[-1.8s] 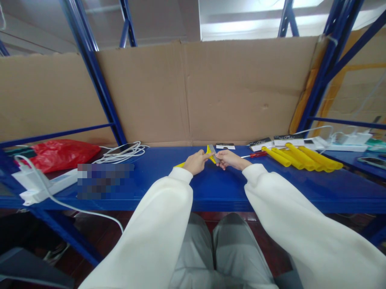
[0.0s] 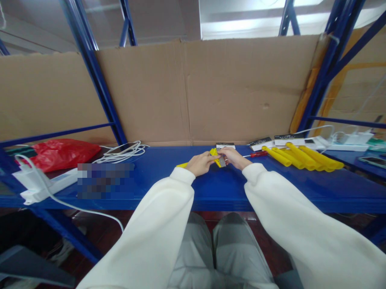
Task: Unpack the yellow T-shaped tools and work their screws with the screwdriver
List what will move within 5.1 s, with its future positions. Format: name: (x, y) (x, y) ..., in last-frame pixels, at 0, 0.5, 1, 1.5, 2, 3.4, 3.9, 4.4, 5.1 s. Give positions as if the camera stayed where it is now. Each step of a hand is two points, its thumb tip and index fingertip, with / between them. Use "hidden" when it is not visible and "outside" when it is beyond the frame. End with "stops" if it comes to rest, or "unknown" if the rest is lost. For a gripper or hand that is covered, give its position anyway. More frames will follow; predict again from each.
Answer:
metal scraper blade: (221, 160) (210, 157) (209, 162) (209, 161) (210, 162) hidden hidden hidden hidden
yellow blade cover plate: (213, 152) (213, 152) (212, 152) (212, 153) (214, 150) (210, 157) (209, 158) (210, 161) (214, 156)
left hand: (212, 161)/(220, 156) (205, 159)/(210, 156) (202, 164)/(210, 162) (202, 164)/(207, 163) (203, 163)/(208, 163) (200, 163)/(204, 158) (201, 163)/(205, 159) (201, 163)/(207, 162) (205, 159)/(211, 158)
right hand: (216, 152)/(219, 154) (222, 146)/(223, 150) (210, 155)/(214, 155) (217, 154)/(215, 155) (219, 150)/(218, 150) (208, 155)/(210, 156) (206, 156)/(207, 157) (206, 158)/(208, 158) (210, 153)/(214, 153)

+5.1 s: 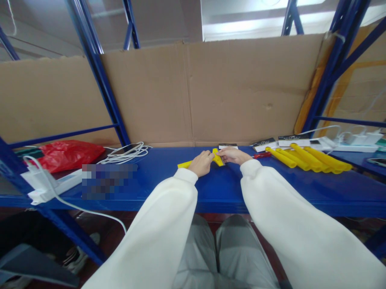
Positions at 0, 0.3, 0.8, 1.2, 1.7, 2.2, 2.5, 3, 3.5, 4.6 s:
small metal screw: hidden hidden hidden hidden hidden (228, 157) (223, 151) (217, 154) (217, 155) hidden
right hand: (213, 154)/(217, 154) (213, 157)/(216, 156) (217, 151)/(219, 152) (235, 154)/(229, 151) (233, 154)/(227, 153) (227, 159)/(226, 159) (221, 152)/(221, 154) (215, 154)/(217, 156) (217, 153)/(215, 150) (210, 159)/(211, 161)

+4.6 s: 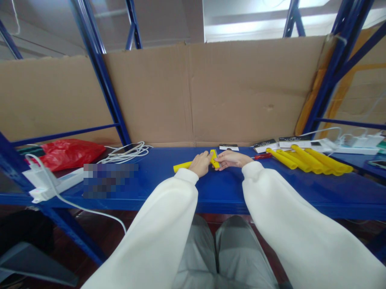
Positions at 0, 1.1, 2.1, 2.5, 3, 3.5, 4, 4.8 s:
yellow T-shaped scraper: (197, 164) (203, 166) (204, 171) stops
yellow blade cover plate: (215, 160) (205, 150) (209, 156) stops
small metal screw: hidden hidden hidden (228, 157) (225, 154) (215, 156) stops
left hand: (206, 162)/(213, 154) (208, 154)/(208, 151) (211, 161)/(213, 160) (211, 161)/(213, 159) (211, 160)/(213, 159) (210, 160)/(212, 158) (211, 158)/(213, 156) (213, 159)/(215, 156)
right hand: (211, 160)/(212, 162) (237, 156)/(230, 152) (231, 155)/(230, 156) (229, 157)/(230, 156) (224, 154)/(224, 156) (215, 156)/(215, 157) (215, 155)/(215, 155) (213, 157)/(215, 153)

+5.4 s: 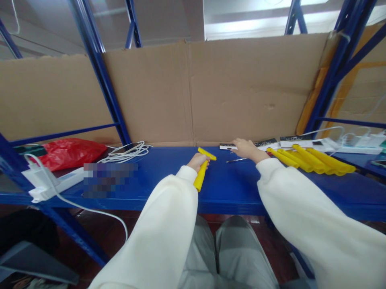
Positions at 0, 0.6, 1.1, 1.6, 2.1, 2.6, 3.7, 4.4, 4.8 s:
yellow T-shaped scraper: (203, 169) (200, 169) (199, 170) (199, 169) (199, 170) (199, 170) (195, 168) stops
yellow blade cover plate: (207, 154) (203, 153) (202, 155) (202, 156) (202, 155) (202, 155) (197, 154) stops
red-handled screwdriver: (249, 158) (252, 158) (245, 158) (238, 156) (235, 157) (235, 156) (229, 156) stops
left hand: (209, 159)/(212, 158) (207, 158)/(208, 157) (205, 160)/(208, 157) (205, 160)/(207, 158) (205, 160)/(207, 158) (205, 160)/(208, 158) (200, 159)/(199, 160) stops
right hand: (231, 150)/(229, 146) (259, 159)/(256, 156) (253, 160)/(252, 158) (246, 158)/(244, 156) (244, 158)/(242, 156) (245, 156)/(242, 155) (238, 156)/(237, 153) stops

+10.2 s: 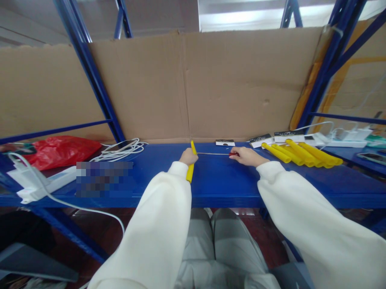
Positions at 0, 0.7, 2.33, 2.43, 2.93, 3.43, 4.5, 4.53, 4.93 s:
yellow T-shaped scraper: (192, 163) (192, 163) (192, 161) (193, 161) (200, 155) (201, 159) stops
yellow blade cover plate: (194, 149) (195, 149) (192, 146) (194, 146) (209, 142) (212, 151) stops
red-handled screwdriver: (223, 154) (224, 154) (231, 154) (231, 154) (231, 152) (249, 154) stops
small metal screw: (227, 149) (227, 149) (227, 149) (227, 149) hidden hidden (216, 149) stops
left hand: (195, 159)/(196, 157) (195, 159)/(196, 157) (196, 152)/(195, 150) (197, 152)/(194, 148) (203, 154)/(209, 145) (207, 159)/(212, 151) stops
right hand: (230, 156)/(231, 156) (231, 156)/(230, 157) (238, 156)/(239, 155) (238, 156)/(238, 155) (232, 150)/(230, 152) (227, 150)/(225, 151) (216, 149)/(216, 151) stops

